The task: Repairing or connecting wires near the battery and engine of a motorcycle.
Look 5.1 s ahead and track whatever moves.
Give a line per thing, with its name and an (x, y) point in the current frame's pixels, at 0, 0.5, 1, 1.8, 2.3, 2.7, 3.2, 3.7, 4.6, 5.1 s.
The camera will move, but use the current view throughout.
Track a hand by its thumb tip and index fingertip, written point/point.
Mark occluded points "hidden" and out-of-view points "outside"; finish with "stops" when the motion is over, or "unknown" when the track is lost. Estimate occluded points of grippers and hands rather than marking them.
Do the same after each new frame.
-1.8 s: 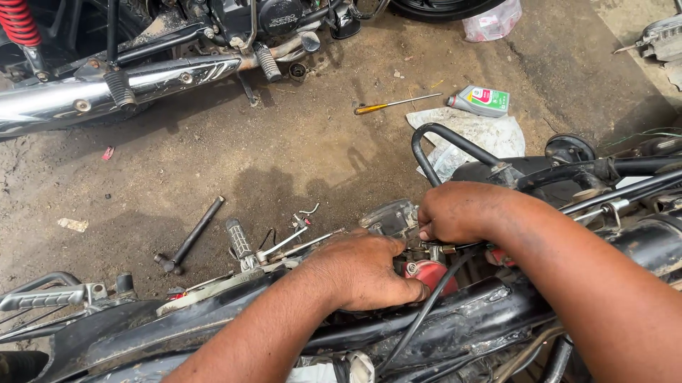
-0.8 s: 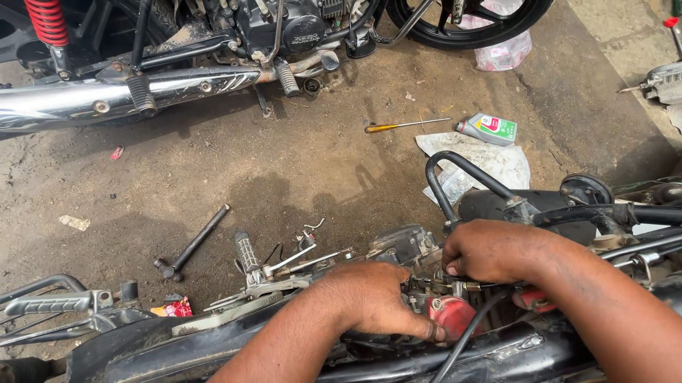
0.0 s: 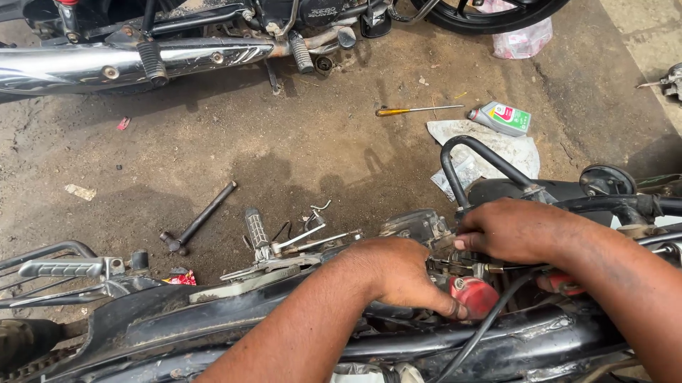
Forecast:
right hand: (459, 250)/(470, 250) (455, 250)/(472, 244) (437, 264)/(442, 262) (438, 269)/(448, 267) (441, 267)/(455, 267) (444, 273)/(441, 266) (437, 262)/(453, 264) (445, 265)/(449, 267) (440, 262)/(453, 263) (437, 263)/(455, 265)

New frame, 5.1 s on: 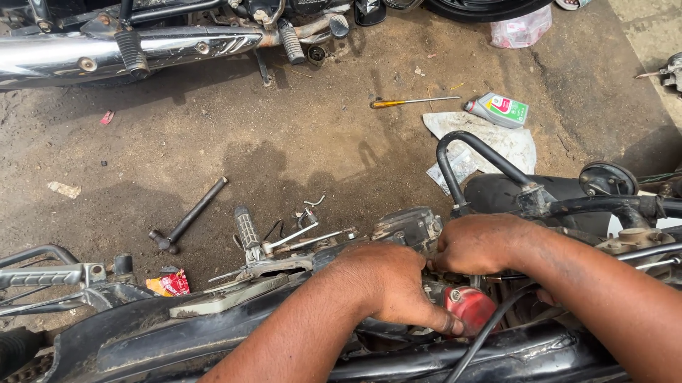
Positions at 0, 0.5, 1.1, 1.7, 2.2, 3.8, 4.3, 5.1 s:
left hand: (451, 339)/(405, 295) (448, 339)/(410, 291) (452, 342)/(416, 289) (457, 344)/(417, 289) (456, 345)/(423, 292) (440, 336)/(398, 284) (446, 339)/(398, 293) (430, 366)/(418, 304)
right hand: (432, 269)/(450, 269) (427, 266)/(452, 267) (441, 275)/(436, 269) (432, 271)/(450, 268) (434, 274)/(448, 270) unknown

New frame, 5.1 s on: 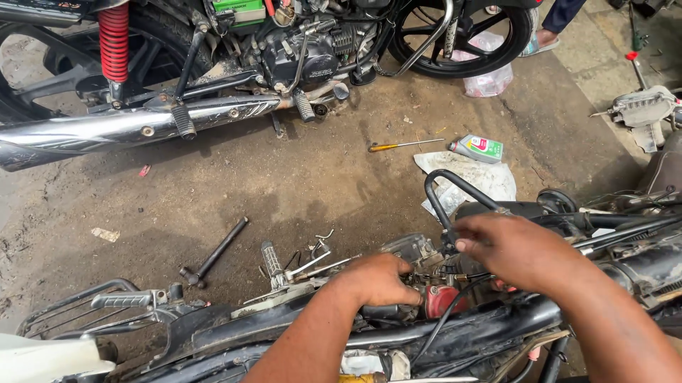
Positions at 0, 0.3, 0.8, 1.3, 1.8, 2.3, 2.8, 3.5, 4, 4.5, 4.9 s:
left hand: (416, 304)/(408, 273) (415, 300)/(407, 274) (412, 300)/(400, 273) (411, 295)/(404, 271) (411, 295)/(404, 270) (406, 295)/(402, 273) (397, 289)/(409, 272) (400, 295)/(408, 270) (409, 295)/(405, 271) stops
right hand: (458, 240)/(458, 224) (435, 264)/(444, 260) (443, 266)/(437, 266) (425, 264)/(432, 264) (425, 269)/(430, 269) (419, 272)/(434, 269) (426, 276)/(425, 273) (427, 280)/(430, 276) (432, 274)/(423, 271) (423, 271)/(432, 270) (423, 271)/(428, 268)

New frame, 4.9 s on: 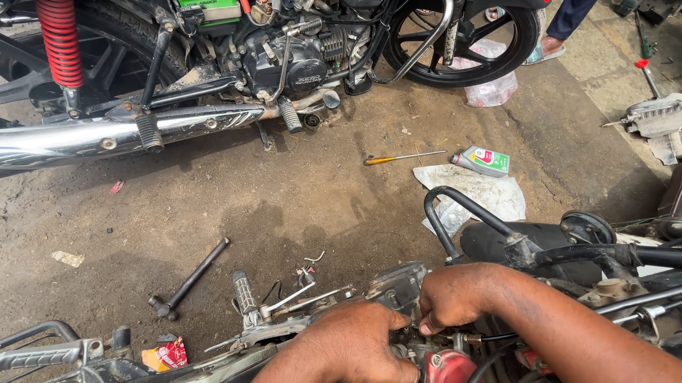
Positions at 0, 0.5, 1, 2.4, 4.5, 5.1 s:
left hand: (404, 382)/(400, 337) (402, 382)/(400, 341) (405, 381)/(395, 344) outside unknown
right hand: (423, 336)/(430, 328) (419, 338)/(435, 331) (415, 339)/(446, 329) outside unknown

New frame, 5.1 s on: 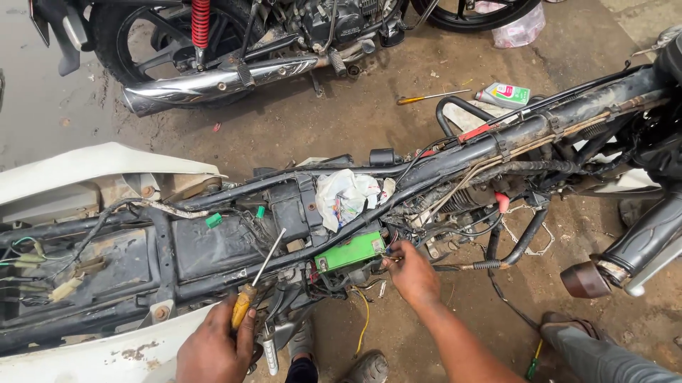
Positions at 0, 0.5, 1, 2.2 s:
yellow wire: (368, 317) (368, 317) (363, 324) (364, 302)
right hand: (385, 263)/(394, 248) (384, 260)/(392, 253) (353, 348)/(380, 335) (360, 276)/(374, 298)

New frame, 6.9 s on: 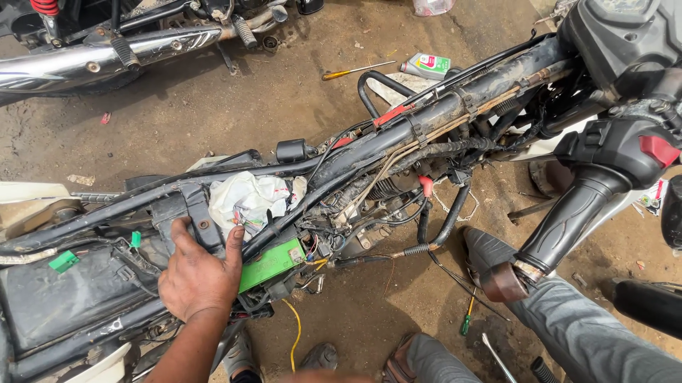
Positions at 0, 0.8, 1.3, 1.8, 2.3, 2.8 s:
yellow-handled screwdriver: hidden (237, 253) (245, 254) (251, 251) (254, 260) (254, 257)
left hand: (244, 230)/(181, 222) (218, 235)/(172, 220) (224, 235)/(179, 220) (233, 234)/(186, 219) (235, 241)/(188, 225) (239, 243)/(192, 228)
right hand: outside/(297, 346) (309, 346)/(326, 269) outside (535, 301)/(531, 271) (283, 262)/(282, 223) (286, 248)/(260, 206)

